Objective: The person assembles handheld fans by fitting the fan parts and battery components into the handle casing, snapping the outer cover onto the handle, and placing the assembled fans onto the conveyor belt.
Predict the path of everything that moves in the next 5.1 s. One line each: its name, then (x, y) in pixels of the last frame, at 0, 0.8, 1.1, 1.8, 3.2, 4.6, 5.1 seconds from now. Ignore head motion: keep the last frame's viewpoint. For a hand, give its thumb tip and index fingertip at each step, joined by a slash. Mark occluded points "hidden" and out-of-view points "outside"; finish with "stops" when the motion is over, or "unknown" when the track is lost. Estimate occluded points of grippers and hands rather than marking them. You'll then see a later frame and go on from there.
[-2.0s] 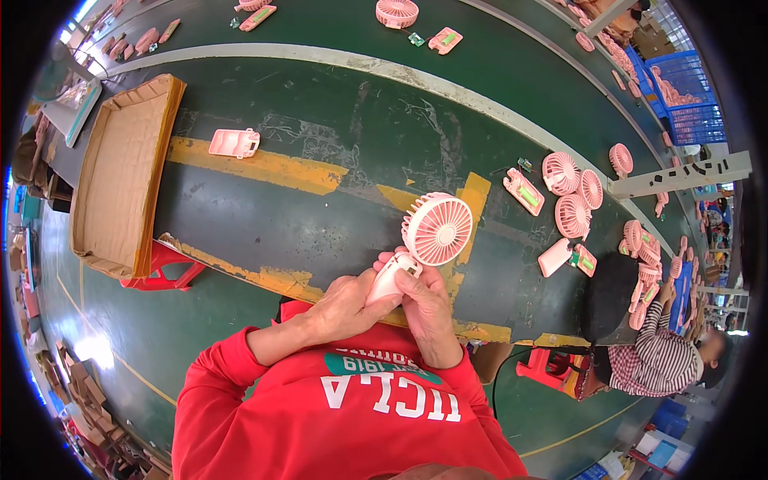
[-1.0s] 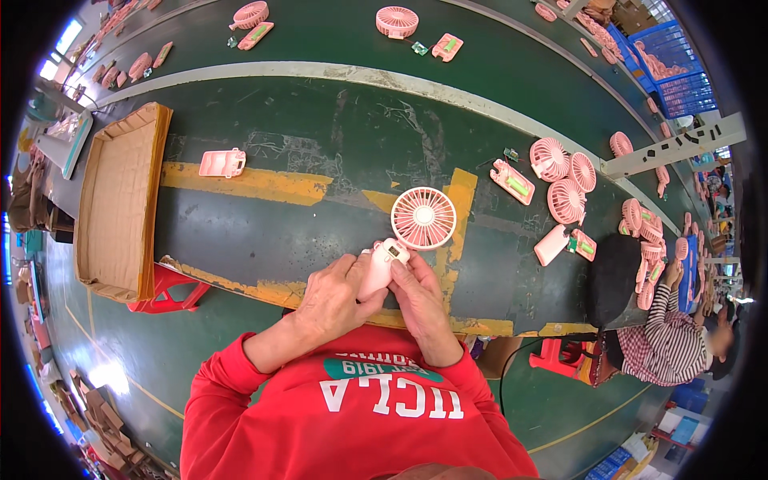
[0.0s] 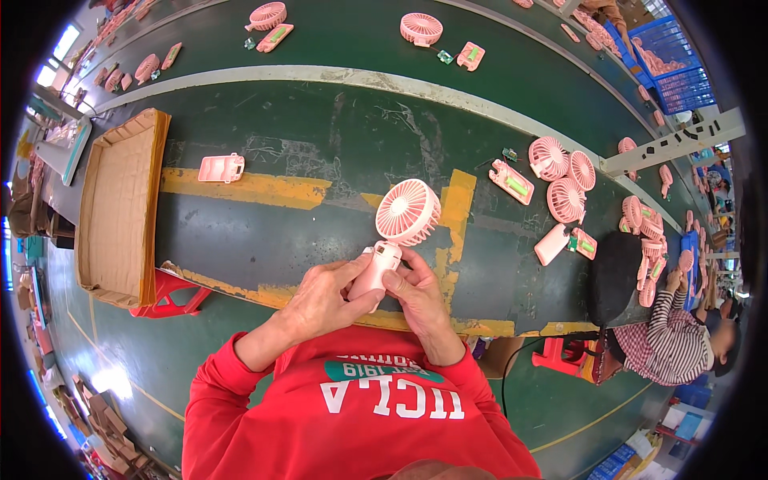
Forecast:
pink handle cover: (374, 274) (374, 275) (375, 274) (379, 279) (323, 182) stops
left hand: (372, 294)/(365, 251) (375, 300)/(365, 255) (376, 301)/(365, 258) (382, 288)/(385, 290) (379, 266)/(379, 261) (377, 261)/(376, 258) (378, 260)/(376, 257)
right hand: (386, 273)/(388, 244) (383, 278)/(384, 248) (381, 277)/(380, 247) (396, 268)/(380, 245) (390, 271)/(386, 252) (393, 268)/(384, 252) (403, 265)/(387, 251)

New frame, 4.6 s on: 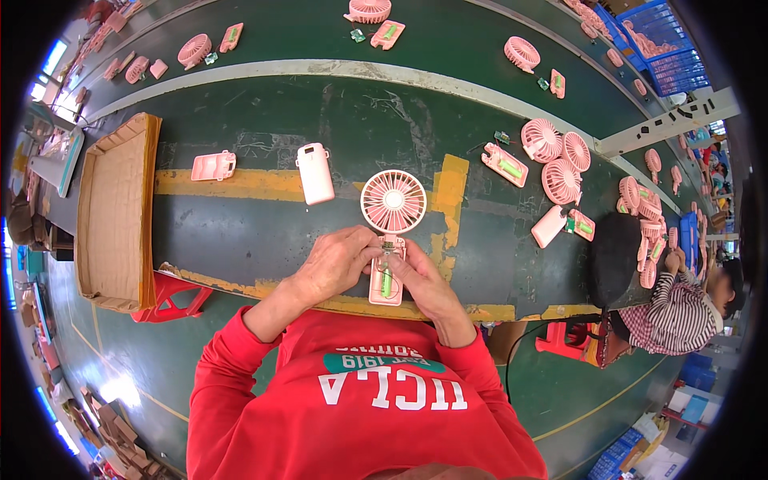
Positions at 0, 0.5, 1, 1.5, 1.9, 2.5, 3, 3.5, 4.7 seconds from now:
pink handheld fan: (391, 228) (391, 227) (390, 224) (387, 222) (381, 221) (377, 224) (373, 227) (375, 228) (413, 232)
pink handle cover: (314, 174) (314, 174) (316, 173) (313, 166) (366, 261) (367, 263) (365, 267) (368, 269) (389, 270)
left hand: (373, 250)/(372, 247) (374, 248)/(372, 246) (323, 194)/(307, 168) (311, 181)/(290, 164) (368, 287)/(348, 244) (374, 291)/(355, 248) (369, 294)/(353, 252) (371, 299)/(354, 254) (387, 289)/(374, 275)

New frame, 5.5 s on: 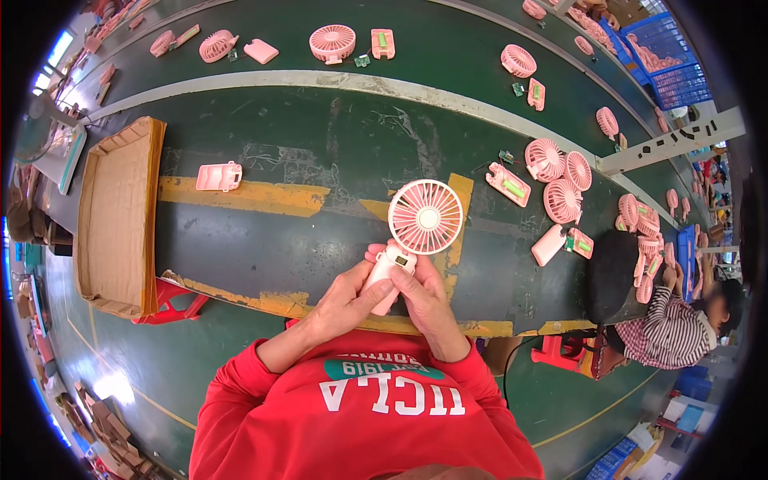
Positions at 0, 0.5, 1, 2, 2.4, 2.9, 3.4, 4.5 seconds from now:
pink handheld fan: (413, 239) (409, 232) (404, 227) (409, 207) (362, 31) (420, 21) stops
pink handle cover: (388, 277) (386, 271) (387, 267) (392, 249) (346, 48) (420, 36) stops
pink handheld fan: (232, 47) (232, 47) (232, 47) (232, 47) (232, 47) (232, 47) (334, 17) (387, 223)
left hand: (389, 282)/(386, 279) (388, 281)/(390, 264) (390, 280)/(394, 263) (390, 267)/(395, 246) (341, 56)/(332, 47) (336, 26)/(317, 19) (312, 33)/(274, 23) (356, 169)/(398, 168)
right hand: (397, 268)/(389, 242) (392, 256)/(386, 236) (389, 253)/(386, 232) (399, 236)/(391, 218) (406, 236)/(366, 233) (179, 264)/(171, 302) (179, 431)/(170, 418) (359, 281)/(379, 233)

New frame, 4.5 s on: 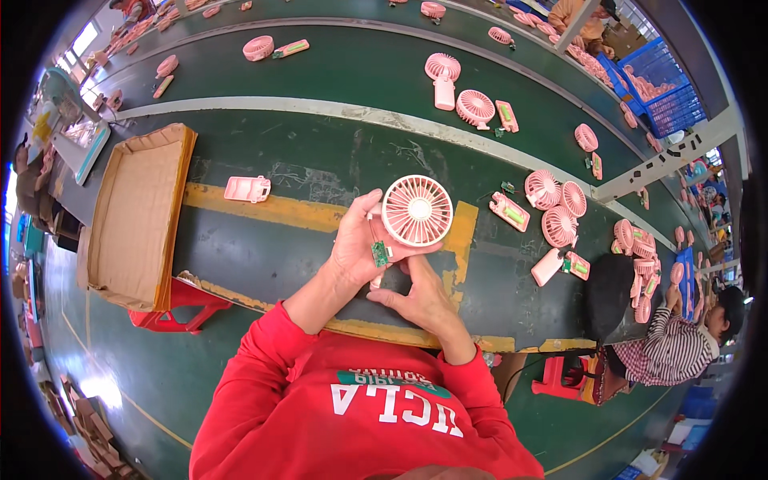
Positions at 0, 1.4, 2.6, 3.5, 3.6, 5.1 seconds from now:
pink handheld fan: (407, 232) (408, 242) (408, 249) stops
left hand: (379, 189)/(414, 190) (389, 249)/(403, 231) (395, 256)/(396, 249) (390, 269)/(391, 265) (390, 269)/(390, 266) (387, 288)/(406, 271)
right hand: (374, 292)/(394, 251) (411, 267)/(403, 272) (411, 267)/(394, 268) (425, 259)/(401, 265) (424, 259)/(401, 266) (403, 282)/(397, 265)

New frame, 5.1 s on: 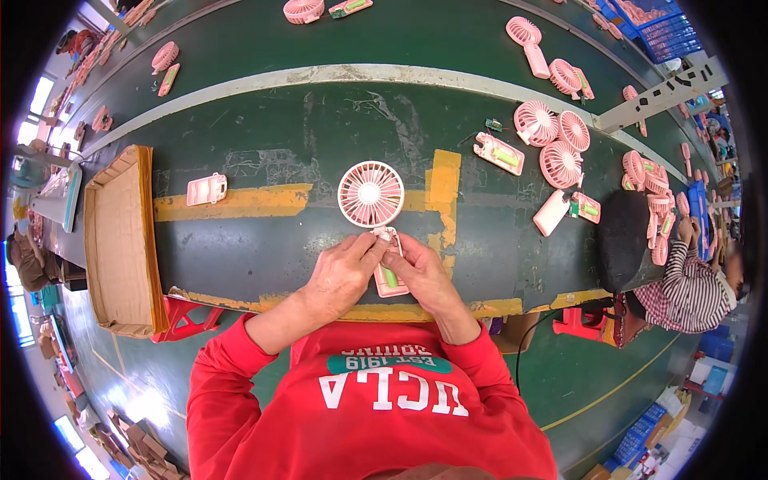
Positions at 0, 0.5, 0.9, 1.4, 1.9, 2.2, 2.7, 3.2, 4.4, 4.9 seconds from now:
pink handheld fan: (378, 222) (383, 218) (388, 218) (396, 217) (402, 212) (400, 215) (392, 211) (395, 216) (383, 215) (383, 218)
pink handle cover: (206, 190) (206, 190) (206, 190) (206, 190) (206, 190) (206, 190) (210, 182) (323, 236) (377, 256) (378, 258)
left hand: (368, 262)/(384, 242) (380, 255)/(392, 236) (394, 270)/(402, 260) (391, 266)/(385, 263) (382, 254)/(376, 248) (384, 283)/(387, 273) (202, 195)/(203, 179) (315, 261)/(303, 226) (380, 282)/(359, 235) (381, 287)/(361, 235)
right hand: (384, 253)/(376, 233) (399, 241)/(387, 235) (400, 227)/(393, 231) (402, 224)/(393, 227) (403, 224)/(393, 222) (404, 226)/(393, 225) (395, 221)/(382, 220) (399, 226)/(386, 226) (393, 254)/(377, 222) (392, 258)/(376, 225)

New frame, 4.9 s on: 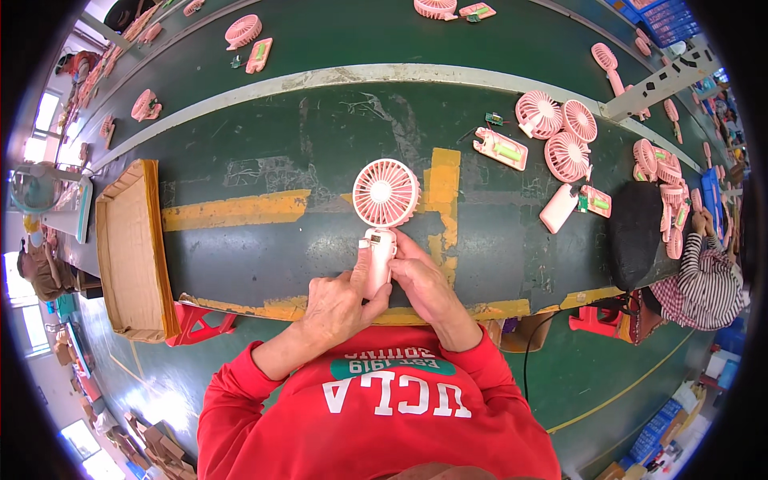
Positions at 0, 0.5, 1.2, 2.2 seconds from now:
pink handheld fan: (383, 222) (388, 224) (412, 228) (395, 159)
pink handle cover: (378, 263) (378, 268) (382, 273) (364, 198)
left hand: (383, 292)/(360, 240) (386, 294)/(366, 249) (396, 291)/(382, 275) (368, 211)/(376, 211)
right hand: (392, 262)/(377, 229) (384, 252)/(377, 232) (397, 261)/(389, 232) (389, 193)/(378, 182)

